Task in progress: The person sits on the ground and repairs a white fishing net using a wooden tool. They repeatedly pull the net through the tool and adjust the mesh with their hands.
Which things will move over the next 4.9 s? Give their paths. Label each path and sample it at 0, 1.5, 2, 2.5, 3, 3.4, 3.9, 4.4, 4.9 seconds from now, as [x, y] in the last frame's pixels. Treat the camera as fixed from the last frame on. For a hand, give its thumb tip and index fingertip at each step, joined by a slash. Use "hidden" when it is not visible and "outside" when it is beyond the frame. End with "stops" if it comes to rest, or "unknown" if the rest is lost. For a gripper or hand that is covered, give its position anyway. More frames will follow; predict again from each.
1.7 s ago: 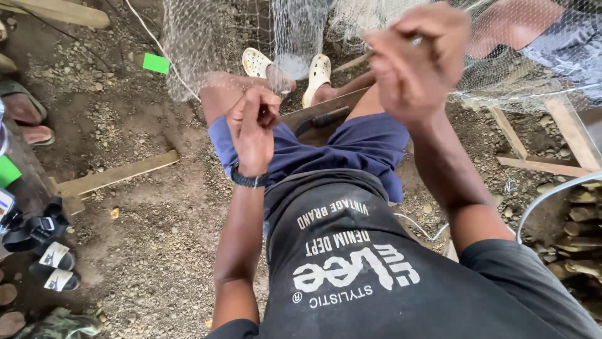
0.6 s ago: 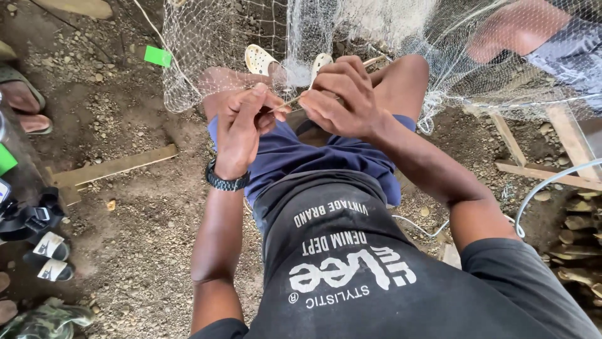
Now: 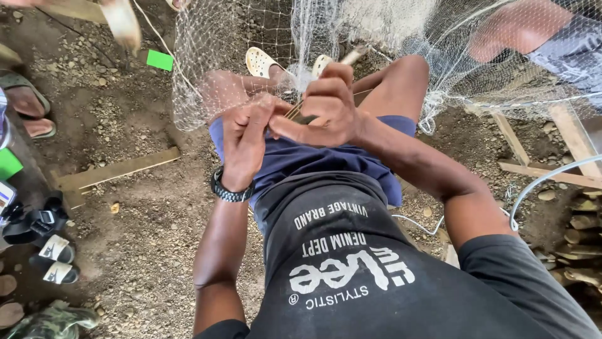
white fishing net: [243, 55] [243, 39] [262, 36] [235, 35] [208, 43] [225, 46] [173, 52] [185, 62] [216, 58]
wooden netting needle: [318, 90] [330, 171] [326, 155] [330, 154] [328, 155] [323, 152] [301, 96] [260, 90] [269, 113]
left hand: [266, 102]/[289, 113] [272, 82]/[274, 76] [297, 88]/[301, 82] [236, 66]/[240, 67] [206, 69]/[214, 74] [219, 85]/[227, 87] [196, 96]/[194, 78] [203, 120]/[210, 116] [231, 102]/[236, 98]
right hand: [271, 119]/[291, 121] [302, 195]/[307, 190] [306, 167]/[305, 164] [305, 164]/[296, 159] [300, 170]/[291, 163] [301, 164]/[296, 162] [301, 110]/[289, 102] [244, 93]/[246, 89] [261, 136]/[257, 124]

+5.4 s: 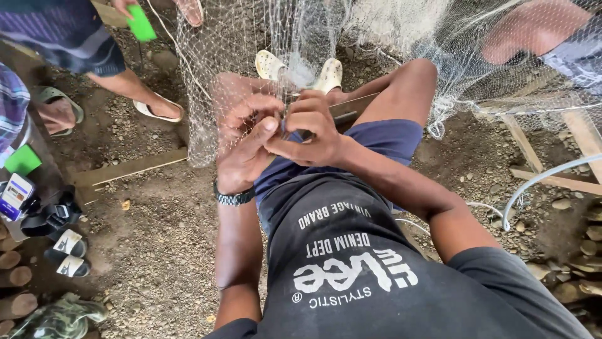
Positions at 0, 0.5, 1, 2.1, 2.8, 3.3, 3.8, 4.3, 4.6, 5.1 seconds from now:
white fishing net: [245, 61] [192, 66] [196, 65] [296, 32] [240, 39] [259, 54] [247, 57] [252, 61] [260, 62] [213, 61]
wooden netting needle: [287, 127] [327, 150] [302, 172] [363, 152] [340, 186] [315, 207] [318, 105] [312, 108] [316, 146] [358, 187]
left hand: [272, 120]/[277, 102] [225, 102]/[227, 96] [231, 94]/[233, 88] [344, 79]/[344, 74] [283, 94]/[282, 93] [308, 114]/[308, 108] [278, 120]/[287, 127] [279, 122]/[288, 128] [289, 120]/[297, 123] [261, 104]/[266, 101]
right hand: [273, 147]/[269, 147] [311, 140]/[298, 130] [292, 167]/[278, 161] [355, 149]/[339, 145] [333, 174]/[316, 159] [296, 233]/[268, 195] [323, 100]/[320, 91] [317, 106]/[312, 97] [308, 166]/[311, 136] [368, 211]/[335, 189]

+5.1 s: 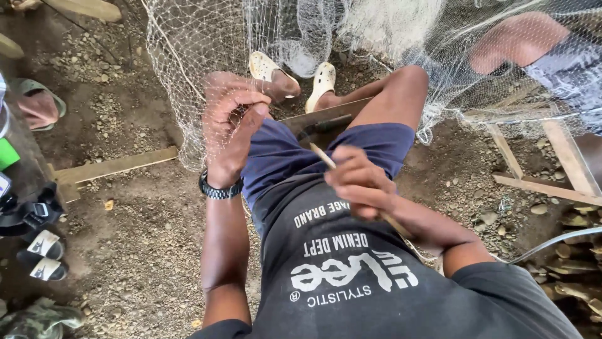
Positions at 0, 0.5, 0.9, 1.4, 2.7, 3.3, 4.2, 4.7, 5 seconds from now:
white fishing net: [216, 58] [201, 61] [210, 63] [219, 62] [218, 67] [202, 69] [231, 60] [231, 60] [244, 65]
wooden netting needle: [357, 188] [330, 169] [330, 188] [339, 202] [318, 216] [289, 238] [348, 114] [307, 116] [299, 134]
left hand: [263, 104]/[267, 101] [250, 97]/[250, 92] [253, 102]/[253, 98] [272, 107]/[272, 105] [264, 136]/[269, 132] [248, 134]/[247, 137] [270, 133]/[277, 135] [262, 138]/[272, 145] [278, 144]/[284, 151]
right hand: [367, 212]/[335, 190] [313, 164]/[310, 160] [315, 181]/[302, 178] [321, 193]/[304, 189] [304, 215]/[282, 210] [274, 271]/[242, 222] [348, 108]/[336, 111] [312, 113]/[305, 109] [300, 150]/[293, 131]

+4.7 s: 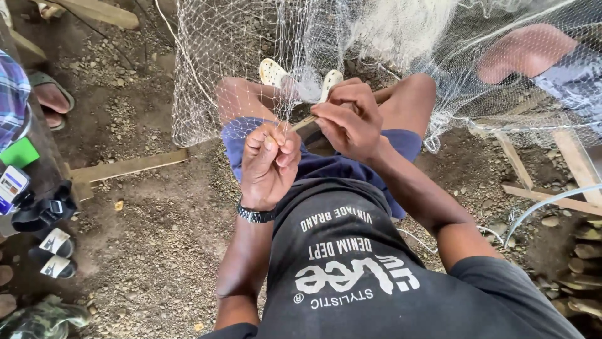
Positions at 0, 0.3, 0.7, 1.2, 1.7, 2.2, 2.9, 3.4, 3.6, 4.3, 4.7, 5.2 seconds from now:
white fishing net: [245, 64] [257, 69] [254, 70] [241, 67] [237, 58] [244, 62] [227, 61] [252, 62] [197, 74] [227, 61] [236, 61] [257, 59]
wooden netting needle: [315, 119] [308, 136] [374, 189] [313, 123] [399, 133] [402, 95] [393, 195] [331, 188] [315, 212] [350, 139] [325, 98] [334, 100]
left hand: [271, 139]/[281, 146] [286, 145]/[292, 152] [291, 135]/[298, 137] [280, 127]/[287, 122] [269, 129]/[278, 134] [274, 136]/[277, 137] [253, 121]/[256, 121] [274, 125]/[274, 124] [230, 141]/[235, 139] [250, 111]/[257, 106] [261, 108]/[273, 97] [281, 114]/[299, 99]
right hand: [320, 116]/[314, 112] [308, 151]/[301, 132] [363, 189]/[360, 195] [310, 127]/[306, 121] [384, 128]/[354, 126] [368, 88]/[358, 81] [373, 198]/[354, 193] [319, 195]/[309, 191] [303, 213]/[281, 211] [342, 145]/[331, 127] [316, 92]/[322, 94] [307, 111]/[314, 105]

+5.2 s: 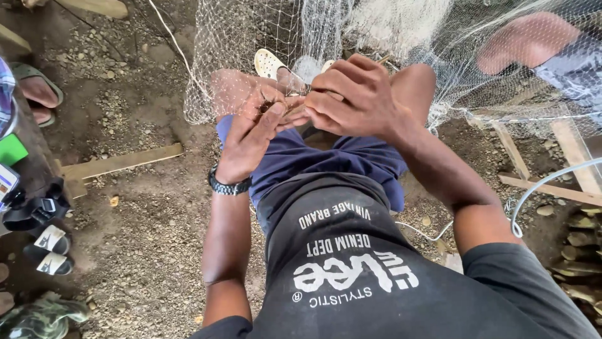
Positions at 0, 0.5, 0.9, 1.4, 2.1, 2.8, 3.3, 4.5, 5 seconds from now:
white fishing net: [252, 52] [252, 50] [256, 48] [241, 40] [229, 36] [264, 46] [256, 48] [262, 50] [259, 41]
wooden netting needle: [334, 94] [352, 82] [326, 103] [341, 185] [298, 181] [305, 174] [361, 80] [308, 136] [350, 196]
left hand: [279, 109]/[296, 93] [274, 109]/[283, 84] [280, 100]/[288, 103] [253, 85]/[273, 86] [248, 85]/[266, 79] [286, 110]/[294, 105] [276, 101]/[292, 106] [287, 103]/[300, 109] [287, 94]/[294, 88]
right hand: [306, 106]/[313, 100] [326, 87]/[326, 94] [301, 130]/[290, 124] [322, 197]/[325, 187] [276, 183]/[261, 166] [276, 192]/[269, 164] [318, 94]/[326, 94] [288, 156]/[283, 148] [337, 197]/[316, 188]

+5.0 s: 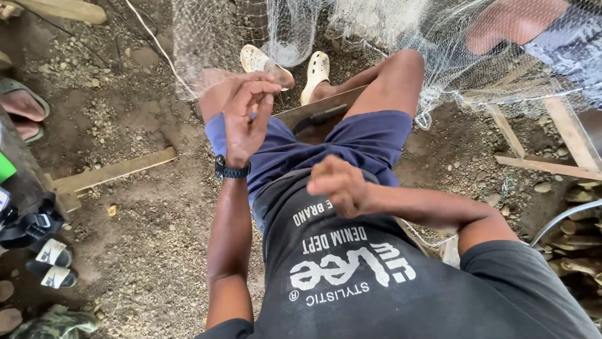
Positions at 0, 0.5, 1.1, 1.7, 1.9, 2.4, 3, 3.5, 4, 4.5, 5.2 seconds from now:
white fishing net: [235, 42] [227, 44] [228, 49] [253, 49] [251, 46] [257, 51] [246, 49] [232, 44] [246, 50] [246, 46] [227, 49]
wooden netting needle: [340, 193] [303, 161] [320, 184] [302, 151] [315, 101] [311, 96] [318, 108] [309, 165] [308, 157] [310, 161] [287, 186]
left hand: [269, 94]/[275, 88] [266, 92]/[267, 87] [263, 94]/[264, 92] [280, 103]/[280, 98] [281, 105]/[283, 102] [277, 109]/[280, 103] [273, 93]/[273, 87] [259, 89]/[260, 85] [273, 99]/[270, 93] [268, 97]/[269, 91] [248, 93]/[261, 108]
right hand: [327, 195]/[305, 188] [286, 158]/[280, 149] [301, 179]/[282, 172] [295, 148]/[292, 145] [298, 108]/[299, 103] [295, 93]/[296, 94] [302, 109]/[305, 108] [297, 163]/[288, 142] [294, 150]/[280, 139] [297, 158]/[283, 148] [273, 183]/[253, 167]

